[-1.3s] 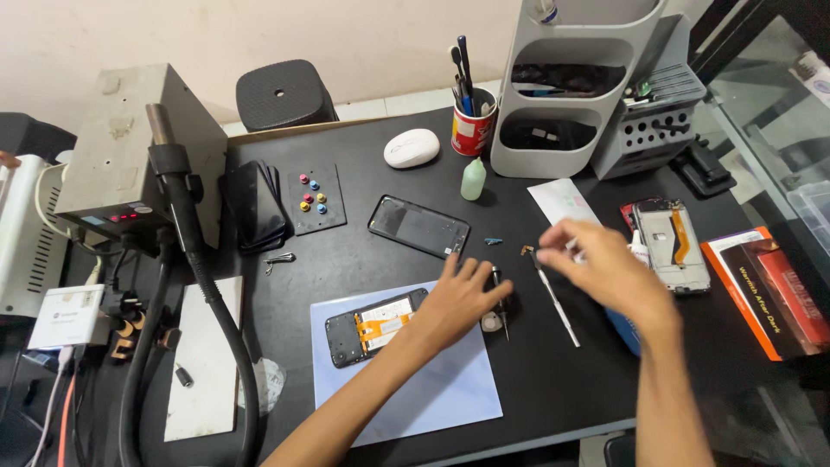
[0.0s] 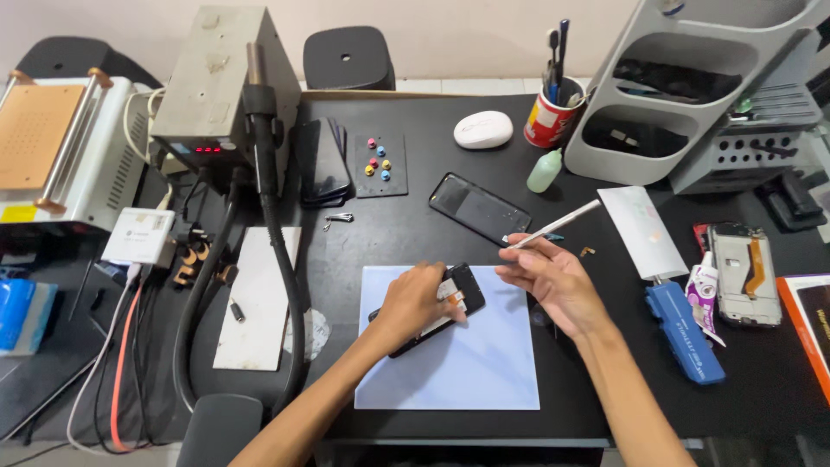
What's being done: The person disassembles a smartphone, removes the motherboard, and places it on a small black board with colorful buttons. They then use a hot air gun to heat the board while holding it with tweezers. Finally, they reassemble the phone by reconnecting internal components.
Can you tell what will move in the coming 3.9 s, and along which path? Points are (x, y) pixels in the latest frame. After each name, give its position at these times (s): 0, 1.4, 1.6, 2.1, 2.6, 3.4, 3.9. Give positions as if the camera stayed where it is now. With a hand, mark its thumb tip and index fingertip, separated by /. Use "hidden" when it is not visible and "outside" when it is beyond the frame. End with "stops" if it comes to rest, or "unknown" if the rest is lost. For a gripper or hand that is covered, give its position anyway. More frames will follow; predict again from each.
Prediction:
opened smartphone with orange flex cable: (431, 309) (433, 323) (437, 329) (430, 345) (440, 352) (440, 339) (441, 340)
silver precision knife: (551, 226) (507, 307) (514, 322) (577, 314) (561, 309) (514, 292) (509, 299)
small black phone speaker cover: (466, 287) (440, 272) (449, 280) (446, 291) (455, 294) (449, 287) (449, 290)
left hand: (464, 321)/(441, 282) (442, 303)/(451, 259) (445, 313)/(466, 272) (433, 328)/(473, 287) (442, 332)/(481, 288) (450, 314)/(475, 279) (454, 312)/(473, 284)
right hand: (528, 258)/(513, 242) (475, 302)/(477, 294) (478, 312)/(483, 304) (530, 317)/(540, 309) (517, 320)/(527, 310) (491, 303)/(492, 294) (484, 303)/(485, 298)

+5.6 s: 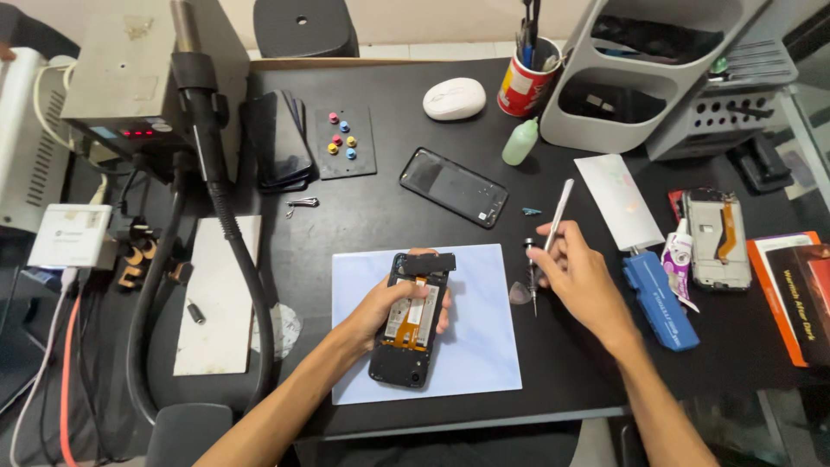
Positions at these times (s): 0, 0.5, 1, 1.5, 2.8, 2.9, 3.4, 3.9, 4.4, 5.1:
silver precision knife: (554, 228) (513, 264) stops
small black phone speaker cover: (427, 263) (433, 269) (438, 265) (449, 191) (427, 185) stops
left hand: (426, 292)/(441, 265) (421, 301)/(443, 264) (420, 303)/(445, 280) (417, 302)/(446, 272) (394, 249)/(445, 273) (397, 249)/(447, 276) (396, 251)/(443, 280) (392, 249)/(445, 270) (393, 246)/(449, 288) (398, 250)/(449, 290)
right hand: (533, 255)/(540, 238) (540, 258)/(562, 237) (451, 274)/(458, 262) (460, 192)/(463, 185) (420, 282)/(426, 274) (419, 283)/(426, 276) (418, 284)/(427, 275) (440, 257)/(441, 250) (432, 282)/(432, 261) (426, 287)/(437, 269)

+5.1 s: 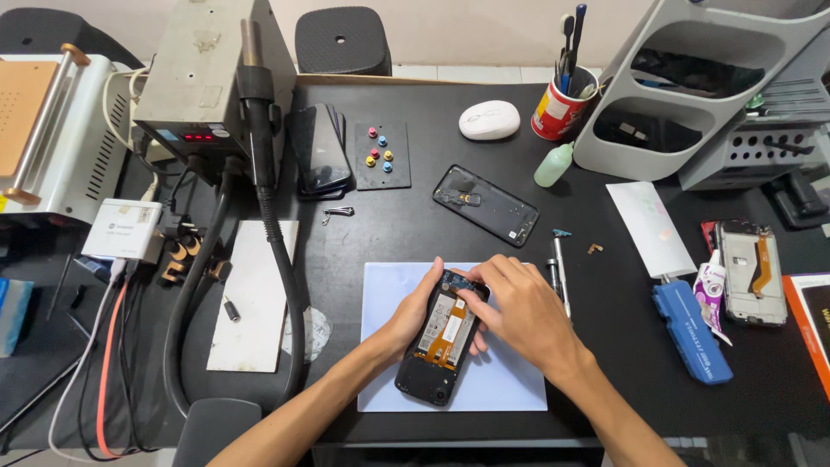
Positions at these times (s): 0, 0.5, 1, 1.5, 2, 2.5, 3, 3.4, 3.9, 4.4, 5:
opened smartphone with orange flex cable: (441, 337) (441, 340) (439, 336) (437, 335) (435, 331) (436, 252) (474, 206) (479, 197) (487, 193) (464, 200) (464, 200)
small blue circuit board: (460, 284) (460, 287) (458, 283) (453, 282) (464, 259) (539, 218) (543, 213) (538, 216) (534, 226) (468, 259) (343, 236)
left hand: (436, 258)/(484, 301) (438, 264)/(483, 310) (428, 255)/(481, 294) (427, 255)/(481, 290) (425, 252)/(473, 292) (448, 225)/(451, 218) (489, 177)/(475, 161) (497, 222)/(475, 158) (494, 210)/(492, 164) (451, 264)/(461, 245) (338, 248)/(342, 228)
right hand: (464, 296)/(476, 279) (463, 299)/(474, 287) (482, 279)/(480, 268) (467, 297)/(466, 281) (479, 277)/(478, 266) (547, 230)/(549, 220) (554, 226)/(557, 218) (547, 227)/(553, 220) (545, 237)/(551, 230) (494, 268)/(495, 245) (358, 199)/(380, 155)

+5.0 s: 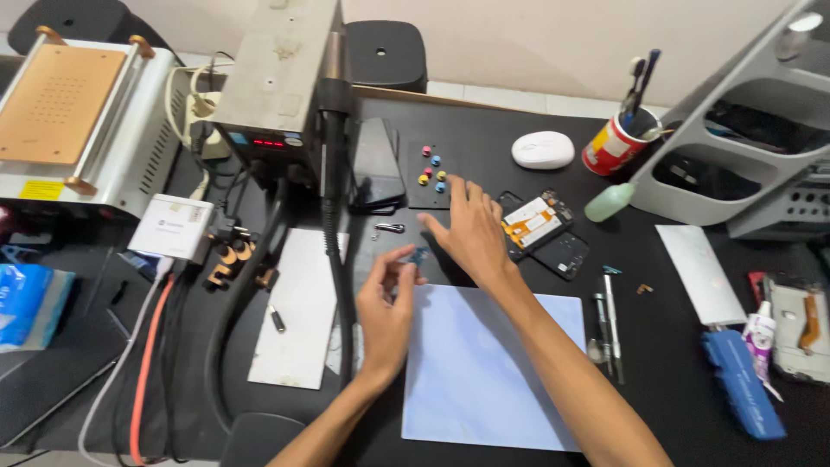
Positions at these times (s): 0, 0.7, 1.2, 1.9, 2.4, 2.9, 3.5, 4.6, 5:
small blue circuit board: (416, 257) (416, 257) (418, 257) (408, 252) (430, 267) (478, 293) (489, 314) (494, 327) (493, 329)
black holder board with colorful knobs: (434, 175) (434, 175) (437, 179) (459, 176) (489, 300) (492, 340) (495, 339) (488, 335) (488, 335)
left hand: (411, 269)/(415, 248) (412, 268)/(411, 249) (411, 270)/(413, 251) (401, 264)/(404, 249) (418, 273)/(424, 257) (466, 301)/(466, 285) (472, 320)/(478, 311) (476, 338)/(473, 321) (478, 334)/(473, 322)
right hand: (424, 219)/(452, 177) (414, 208)/(459, 158) (414, 206)/(465, 166) (456, 189)/(490, 162) (490, 354)/(524, 286) (514, 388)/(520, 323) (517, 382)/(510, 310) (485, 351)/(495, 314) (484, 353)/(491, 314)

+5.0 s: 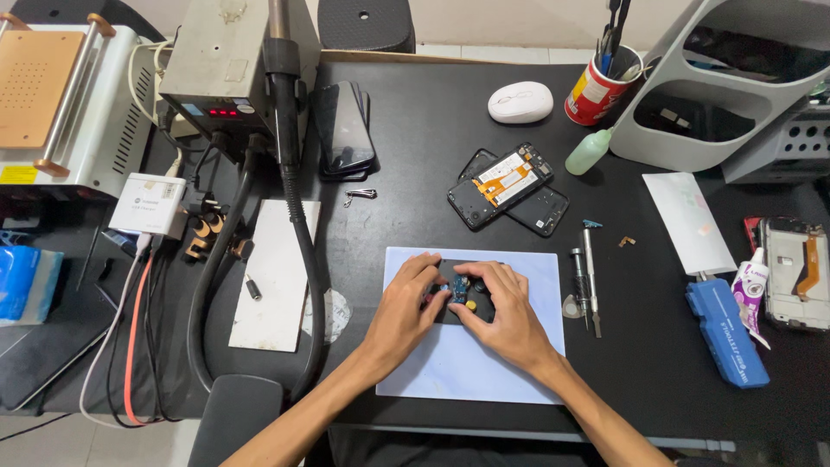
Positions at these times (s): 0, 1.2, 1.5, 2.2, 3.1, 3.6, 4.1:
small blue circuit board: (459, 288) (444, 279) (442, 281) stops
left hand: (445, 294)/(439, 282) (428, 310)/(431, 265) (428, 309)/(433, 266) (429, 306)/(432, 291) (428, 306)/(428, 292) (431, 312)/(431, 297) (430, 301)/(427, 290)

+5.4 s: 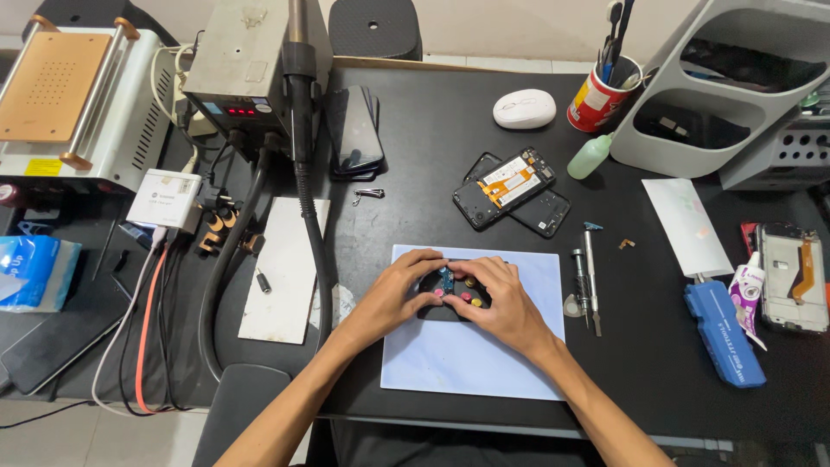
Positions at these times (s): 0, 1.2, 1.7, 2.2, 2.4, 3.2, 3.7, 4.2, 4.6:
right hand: (447, 305)/(452, 269) (449, 301)/(451, 268) (458, 302)/(457, 262) (472, 295)/(469, 276) stops

